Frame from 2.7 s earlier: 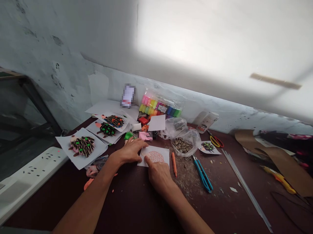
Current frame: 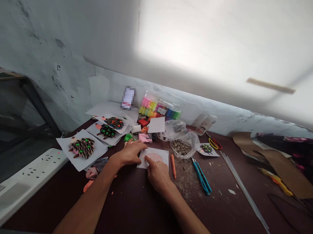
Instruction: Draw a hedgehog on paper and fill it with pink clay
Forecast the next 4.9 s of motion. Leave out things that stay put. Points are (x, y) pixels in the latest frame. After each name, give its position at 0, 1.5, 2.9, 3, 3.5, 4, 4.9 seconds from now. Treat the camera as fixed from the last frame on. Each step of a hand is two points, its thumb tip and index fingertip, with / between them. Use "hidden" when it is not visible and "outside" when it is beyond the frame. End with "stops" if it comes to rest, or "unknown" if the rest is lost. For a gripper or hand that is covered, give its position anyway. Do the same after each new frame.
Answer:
right hand: (150, 166)/(145, 158) (154, 166)/(146, 156) (155, 163)/(150, 156) (158, 159)/(154, 156) (156, 159)/(151, 157) (150, 165)/(144, 157) (146, 163)/(142, 158)

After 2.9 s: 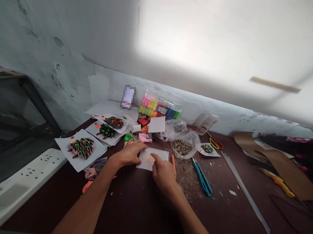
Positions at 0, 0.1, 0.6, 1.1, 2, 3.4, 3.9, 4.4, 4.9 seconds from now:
right hand: (155, 164)/(150, 156) (158, 160)/(154, 156) (156, 159)/(151, 158) (151, 166)/(144, 157) (146, 163)/(142, 158) (151, 168)/(145, 158) (151, 169)/(145, 158) (150, 172)/(145, 160) (152, 172)/(147, 159)

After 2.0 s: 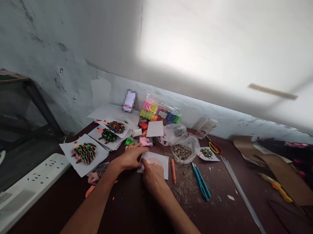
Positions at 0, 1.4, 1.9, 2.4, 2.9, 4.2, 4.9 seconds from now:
right hand: (146, 168)/(142, 162) (150, 173)/(145, 162) (151, 173)/(145, 162) (150, 176)/(145, 164) (152, 177)/(146, 163) (151, 172)/(146, 161) (149, 175)/(144, 162)

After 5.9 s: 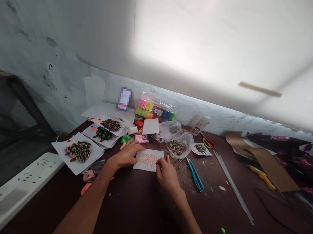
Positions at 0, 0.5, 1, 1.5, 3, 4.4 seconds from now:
bag of pale peach clay: hidden (132, 151) (132, 151) (133, 149) (141, 149) (140, 152)
left hand: (133, 158)/(145, 150) (138, 140)/(143, 139) (133, 133)/(135, 133) (130, 149)/(138, 146) (145, 144)/(143, 148) (144, 144)/(140, 150)
right hand: (159, 166)/(155, 165) (151, 154)/(151, 161) (145, 153)/(141, 155) (141, 151)/(138, 152) (142, 146)/(145, 152) (142, 151)/(142, 156)

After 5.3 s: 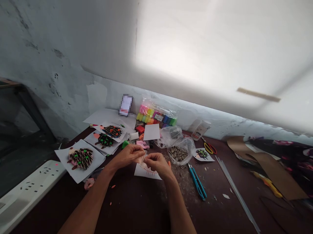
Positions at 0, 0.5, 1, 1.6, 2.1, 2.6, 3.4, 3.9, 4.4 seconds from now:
bag of pale peach clay: (141, 159) (141, 159) (142, 160) (142, 158) (139, 157) (140, 158) (141, 156) (141, 158) (132, 157)
left hand: (147, 152)/(144, 158) (146, 153)/(142, 160) (147, 153)/(141, 160) (148, 149)/(143, 156) (146, 148)/(142, 153) (147, 149)/(146, 153) (147, 147)/(146, 152) (148, 148)/(143, 154) (132, 150)/(135, 150)
right hand: (142, 159)/(145, 164) (142, 159)/(145, 163) (144, 155)/(147, 158) (146, 154)/(143, 154) (142, 153)/(140, 154) (144, 153)/(141, 154) (146, 151)/(144, 152) (146, 152)/(144, 156) (160, 149)/(157, 151)

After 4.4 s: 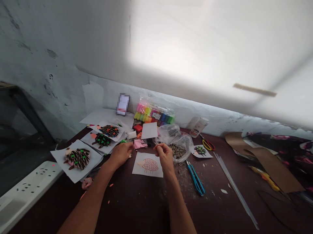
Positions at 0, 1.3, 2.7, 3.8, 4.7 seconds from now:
bag of green clay: (123, 142) (123, 142) hidden (137, 142) (143, 143)
left hand: (130, 149)/(133, 149) (134, 149)/(139, 148) (130, 147)/(136, 143) (136, 144)/(137, 132) (137, 143)/(140, 137)
right hand: (158, 147)/(155, 149) (162, 146)/(158, 151) (143, 150)/(140, 147) (146, 144)/(142, 140) (149, 145)/(148, 148)

